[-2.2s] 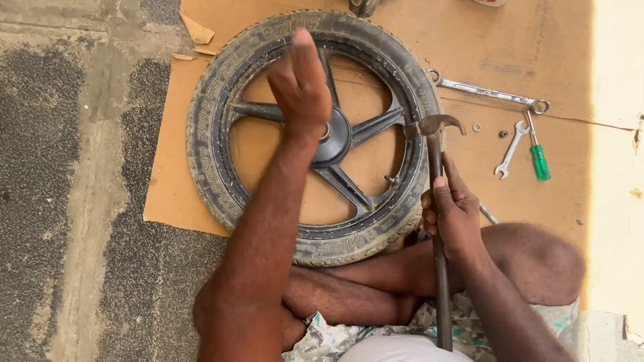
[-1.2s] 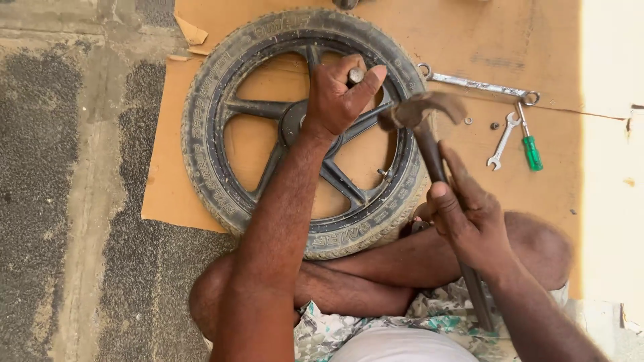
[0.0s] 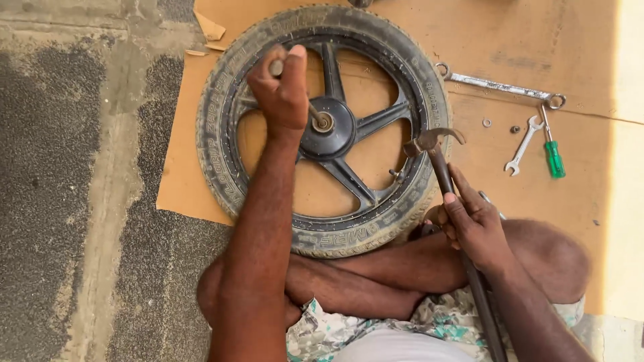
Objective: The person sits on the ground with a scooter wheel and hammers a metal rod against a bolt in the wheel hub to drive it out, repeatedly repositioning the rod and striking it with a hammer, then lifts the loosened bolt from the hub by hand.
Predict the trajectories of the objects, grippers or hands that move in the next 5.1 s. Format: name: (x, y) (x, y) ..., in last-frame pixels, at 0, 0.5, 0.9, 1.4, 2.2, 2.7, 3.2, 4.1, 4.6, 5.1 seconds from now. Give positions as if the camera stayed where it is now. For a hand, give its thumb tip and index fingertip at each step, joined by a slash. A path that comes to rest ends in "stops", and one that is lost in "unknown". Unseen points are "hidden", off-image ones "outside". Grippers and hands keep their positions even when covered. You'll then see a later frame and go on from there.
claw hammer: (451, 206) (445, 211) (458, 165) (514, 187) (439, 107) (426, 117) (425, 204) (382, 208) stops
long metal rod: (297, 94) (318, 83) (356, 68) (361, 51) (366, 76) (366, 76) hidden hidden (310, 91) (312, 80)
left hand: (292, 53)/(287, 83) (343, 62)/(319, 89) (378, 50)/(361, 75) (393, 40)/(377, 60) (369, 86)/(374, 63) (361, 87)/(367, 71) (345, 27)/(338, 72) (347, 43)/(349, 89) (258, 14)/(277, 66) outside/(280, 40)
right hand: (447, 201)/(450, 170) (440, 203)/(443, 174) (454, 185)/(472, 133) (514, 205)/(536, 152) (428, 127)/(435, 67) (430, 132)/(443, 72) (419, 199)/(425, 165) (369, 184)/(368, 180) stops

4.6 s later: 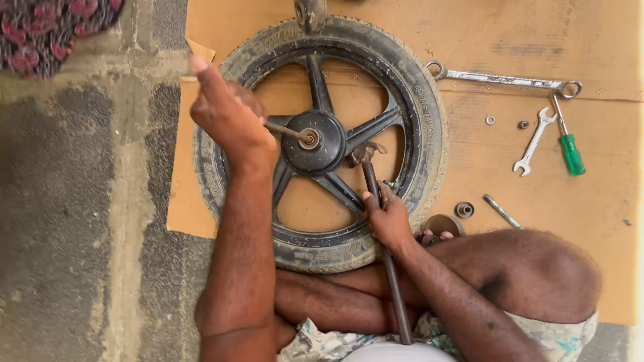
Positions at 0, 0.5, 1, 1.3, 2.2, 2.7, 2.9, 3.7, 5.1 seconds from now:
claw hammer: (380, 217) (379, 214) (381, 215) (383, 213) (381, 215) (382, 215) (383, 215) (395, 196) (399, 213)
long metal rod: (267, 125) (270, 112) (251, 135) (244, 138) (241, 137) (260, 134) (270, 126) (307, 96) hidden
left hand: (196, 64)/(229, 106) (202, 35)/(230, 79) (152, 72)/(197, 119) (152, 95)/(192, 128) (160, 98)/(193, 129) (222, 84)/(248, 115) (264, 79)/(274, 115) (330, 77)/(313, 100) (271, 59)/(291, 100)
right hand: (365, 194)/(366, 191) (366, 193)/(369, 187) (366, 193)/(367, 191) (367, 192)/(368, 189) (365, 191)/(366, 192) (366, 191)/(368, 189) (367, 192)/(370, 188) (385, 195)/(398, 154) (399, 187)/(392, 191)

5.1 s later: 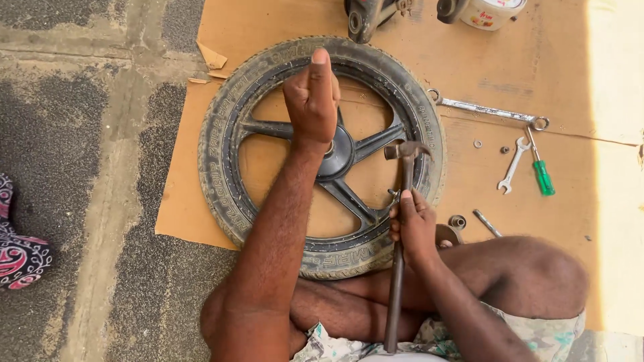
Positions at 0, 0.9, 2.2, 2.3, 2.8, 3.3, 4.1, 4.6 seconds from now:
claw hammer: (404, 217) (389, 224) (388, 220) (388, 221) (389, 222) (389, 220) (386, 221) (384, 222)
long metal rod: hidden (321, 135) (333, 144) (334, 144) (321, 145) (308, 146) (333, 135) (327, 130)
left hand: (317, 56)/(325, 98) (286, 66)/(298, 107) (321, 110)/(329, 139) (314, 100)/(321, 132) (366, 85)/(354, 118) (274, 109)/(289, 141) (327, 43)/(328, 84) (371, 85)/(373, 114)
right hand: (404, 192)/(397, 196) (383, 200)/(376, 197) (384, 197)/(379, 201) (384, 197)/(378, 200) (383, 198)/(378, 200) (384, 197)/(378, 195) (381, 196)/(377, 203) (379, 196)/(377, 204)

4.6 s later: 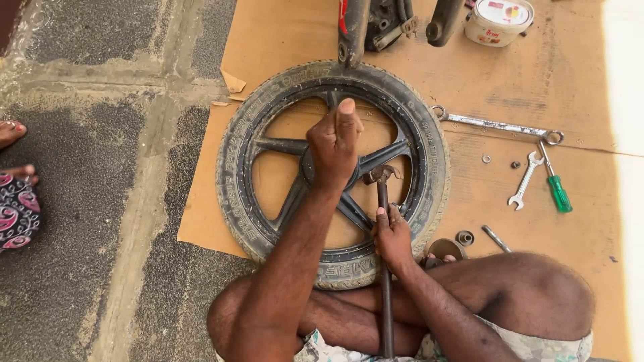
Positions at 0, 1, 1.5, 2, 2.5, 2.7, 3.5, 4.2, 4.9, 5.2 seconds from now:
long metal rod: (317, 146) (307, 136) hidden hidden hidden (297, 137) (276, 141) (271, 161) (301, 164) (313, 173)
left hand: (347, 105)/(356, 131) (274, 82)/(292, 113) (374, 113)/(372, 131) (300, 98)/(310, 110) (309, 110)/(316, 136) (264, 94)/(281, 126) (217, 99)/(236, 124) (231, 152)/(223, 151) (253, 142)/(249, 144) (272, 144)/(266, 145)
right hand: (379, 209)/(378, 217) (378, 208)/(377, 217) (380, 208)/(379, 217) (381, 207)/(381, 217) (380, 205)/(380, 215) (379, 205)/(379, 216) (378, 208)/(377, 217) (378, 212)/(377, 219) (375, 211)/(373, 197) (376, 203)/(371, 198)

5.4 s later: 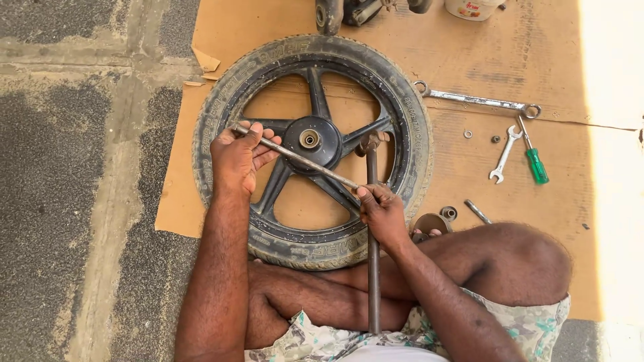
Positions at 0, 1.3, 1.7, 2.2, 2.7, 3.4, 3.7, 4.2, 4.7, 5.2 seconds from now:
claw hammer: (372, 211) (373, 210) (383, 210) (381, 213) (383, 213) (384, 210) (387, 210) (373, 215) (375, 213) (380, 211)
long metal rod: (297, 157) (297, 110) (317, 97) (338, 95) (299, 106) (339, 114) (289, 102) (355, 94) (280, 127) (336, 130)
left hand: (257, 126)/(250, 126) (303, 89)/(296, 82) (329, 96)/(328, 97) (351, 80)/(343, 104) (325, 95)/(323, 105) (357, 96)/(348, 116) (304, 81)/(308, 113) (361, 77)/(358, 99) (287, 98)/(293, 125) (354, 109)/(342, 124)
right hand: (359, 188)/(356, 196) (361, 197)/(376, 171) (373, 193)/(385, 169) (372, 194)/(382, 176) (373, 192)/(380, 176) (376, 188)/(380, 173) (377, 191)/(378, 179) (366, 196)/(370, 179) (367, 193)/(372, 176) (370, 190)/(373, 174)

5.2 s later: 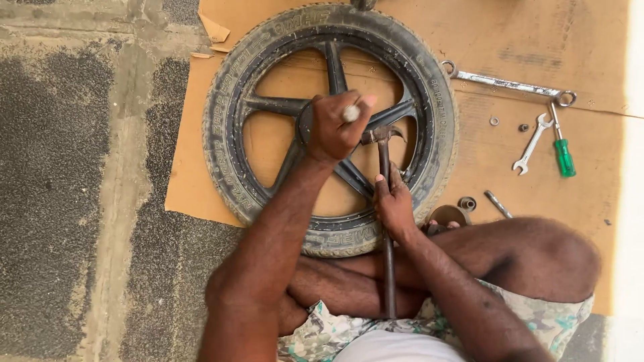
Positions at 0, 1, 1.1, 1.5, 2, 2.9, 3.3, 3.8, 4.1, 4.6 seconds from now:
claw hammer: (386, 198) (385, 202) (384, 196) (384, 200) (387, 200) (398, 195) (419, 109) (416, 88) (429, 130) (473, 207)
long metal rod: (348, 115) (368, 163) (379, 174) (305, 118) (289, 113) (343, 73) (343, 72) (341, 72) (337, 77) hidden
left hand: (370, 92)/(355, 108) (391, 158)/(386, 155) (428, 201)/(424, 194) (318, 98)/(315, 124) (272, 76)/(279, 113) (342, 82)/(344, 69) (352, 78)/(347, 70) (351, 78)/(344, 71) (352, 78)/(346, 76) (370, 44)/(356, 80)
right hand: (377, 176)/(381, 159) (380, 177)/(383, 161) (380, 180)/(384, 162) (376, 178)/(377, 163) (378, 179)/(381, 163) (393, 184)/(402, 154) (408, 122)/(410, 55) (406, 115)/(401, 44) (419, 141)/(421, 77) (471, 203)/(473, 169)

